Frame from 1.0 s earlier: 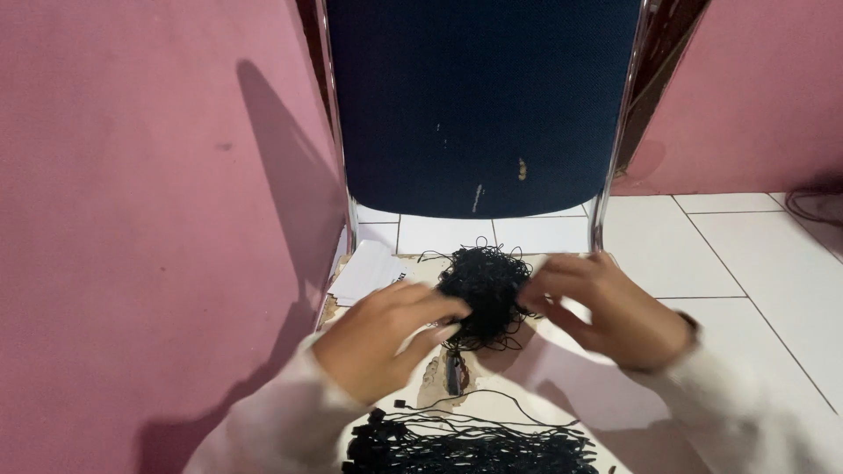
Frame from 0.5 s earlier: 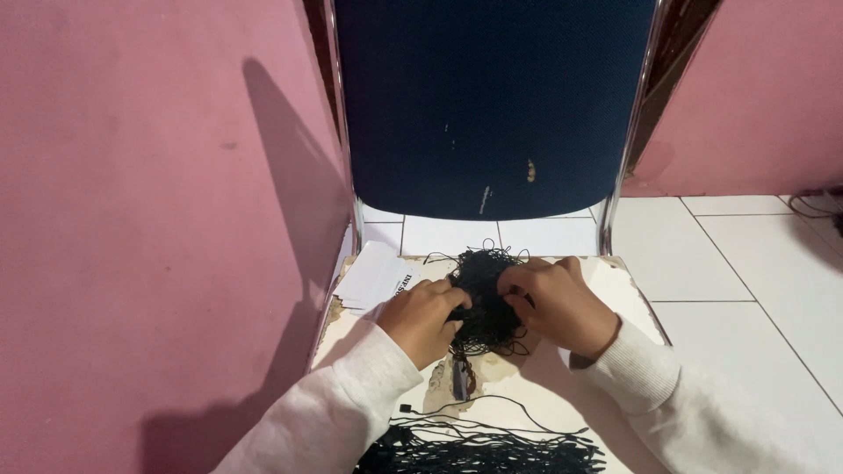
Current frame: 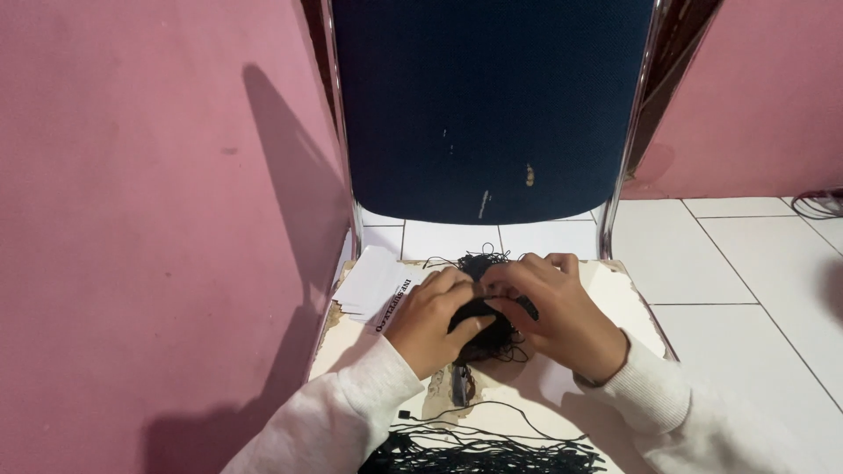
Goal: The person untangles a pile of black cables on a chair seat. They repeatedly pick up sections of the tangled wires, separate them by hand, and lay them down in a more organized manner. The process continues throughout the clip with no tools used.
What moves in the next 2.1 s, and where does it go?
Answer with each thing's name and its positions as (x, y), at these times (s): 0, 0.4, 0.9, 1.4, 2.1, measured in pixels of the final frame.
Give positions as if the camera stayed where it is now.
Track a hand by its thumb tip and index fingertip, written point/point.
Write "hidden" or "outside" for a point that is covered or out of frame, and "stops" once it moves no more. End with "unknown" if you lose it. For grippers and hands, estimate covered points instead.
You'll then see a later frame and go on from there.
single thin black cord: (482, 295) (471, 287) (473, 294) (472, 291) (448, 279)
left hand: (484, 322)/(485, 293) (465, 285)/(474, 285) (471, 280)/(482, 288) (476, 299)/(489, 312) (458, 277)/(471, 288)
right hand: (497, 304)/(484, 282) (492, 301)/(485, 275) (475, 303)/(474, 301) (490, 276)/(484, 276) (470, 303)/(459, 265)

